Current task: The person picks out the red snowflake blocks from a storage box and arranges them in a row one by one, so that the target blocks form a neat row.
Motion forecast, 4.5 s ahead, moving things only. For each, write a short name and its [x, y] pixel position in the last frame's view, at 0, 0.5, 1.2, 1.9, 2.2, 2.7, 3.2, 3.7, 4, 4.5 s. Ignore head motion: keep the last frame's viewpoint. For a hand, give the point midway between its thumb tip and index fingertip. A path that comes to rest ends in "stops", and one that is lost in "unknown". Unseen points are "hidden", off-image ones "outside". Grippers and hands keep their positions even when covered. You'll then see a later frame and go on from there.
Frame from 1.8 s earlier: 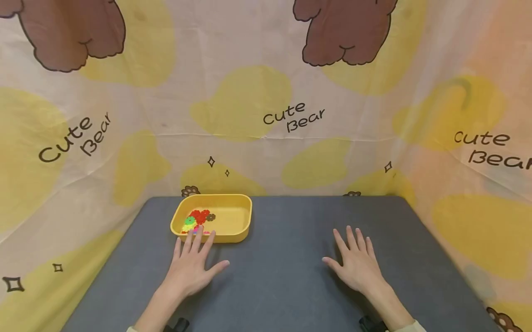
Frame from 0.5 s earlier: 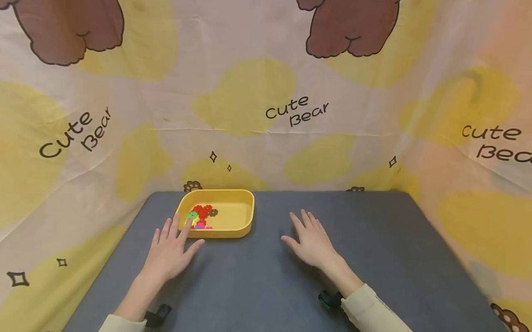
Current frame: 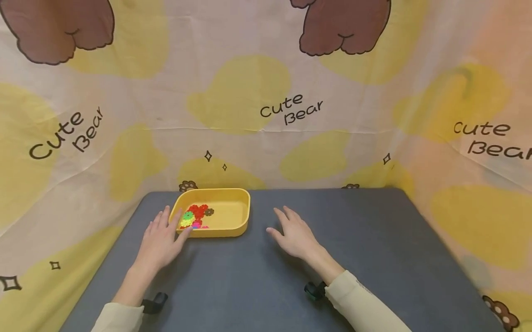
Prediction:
yellow plastic storage box: [210, 212] [210, 212] [211, 212] [215, 214] [221, 218] [237, 228] [250, 234] [254, 237] stops
left hand: [182, 220] [177, 211] [175, 214] [180, 216] [186, 219] [202, 231] [214, 238] [217, 240] [219, 237] [219, 234]
right hand: [268, 219] [254, 212] [241, 212] [243, 216] [250, 219] [268, 229] [282, 236] [287, 238] [290, 233] [275, 227]

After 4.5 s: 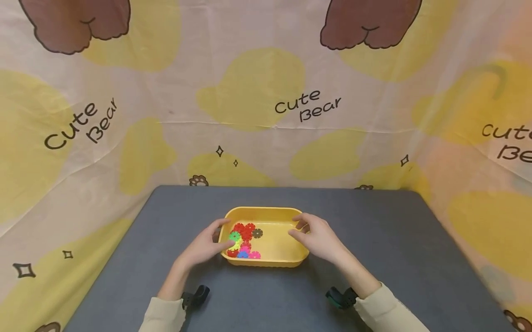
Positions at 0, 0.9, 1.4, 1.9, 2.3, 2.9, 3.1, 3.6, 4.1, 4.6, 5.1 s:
red snowflake block: [246, 234] [246, 234] [246, 234] [243, 230] [244, 231] [244, 230] [244, 230] [256, 229] [284, 221] [310, 214] [319, 219]
right hand: [287, 227] [246, 224] [241, 229] [241, 235] [241, 235] [240, 232] [241, 232] [253, 231] [281, 222] [308, 214] [317, 221]

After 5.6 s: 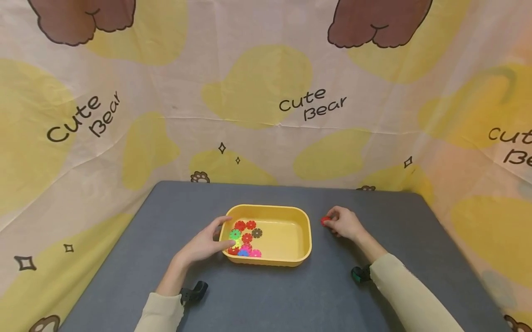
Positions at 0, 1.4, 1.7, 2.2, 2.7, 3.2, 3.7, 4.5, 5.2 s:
red snowflake block: [247, 238] [247, 238] [247, 238] [247, 238] [247, 238] [247, 236] [247, 235] [253, 227] [279, 225]
right hand: [323, 221] [278, 218] [262, 223] [245, 231] [241, 237] [241, 238] [241, 238] [246, 230] [273, 229]

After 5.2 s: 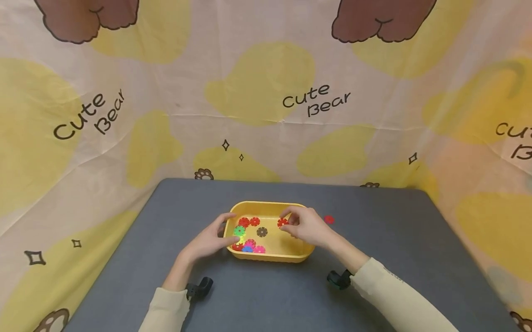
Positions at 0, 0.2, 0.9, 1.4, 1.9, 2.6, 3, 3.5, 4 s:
red snowflake block: [283, 222] [298, 219] [338, 214] [344, 217] [340, 220] stops
right hand: [277, 226] [293, 221] [335, 215] [339, 217] [337, 219] [336, 212] [326, 208] [301, 206] [277, 211]

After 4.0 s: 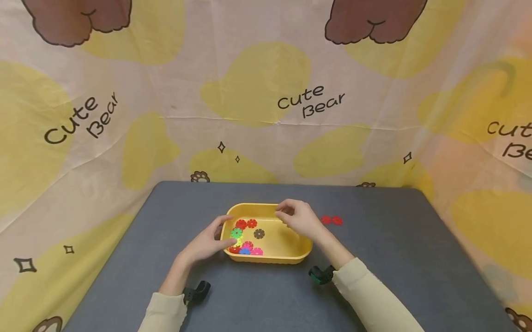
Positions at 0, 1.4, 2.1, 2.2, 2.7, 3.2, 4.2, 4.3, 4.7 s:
red snowflake block: [252, 223] [250, 222] [252, 223] [252, 224] [251, 225] [251, 223] [273, 215] [282, 210] [306, 203]
right hand: [273, 213] [240, 224] [244, 228] [244, 229] [243, 233] [241, 228] [268, 215] [276, 211] [301, 203]

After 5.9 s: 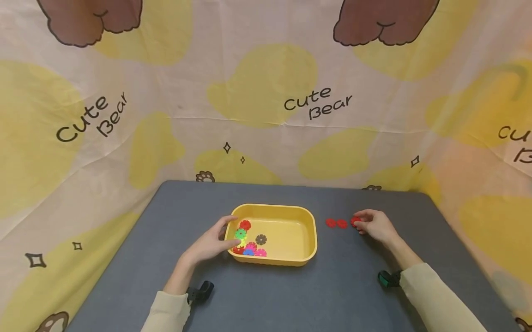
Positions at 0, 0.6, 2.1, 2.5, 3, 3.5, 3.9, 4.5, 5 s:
right hand: [351, 221] [350, 222] [315, 205] [296, 209] [271, 214] [254, 227] [246, 238] [247, 246] [249, 245]

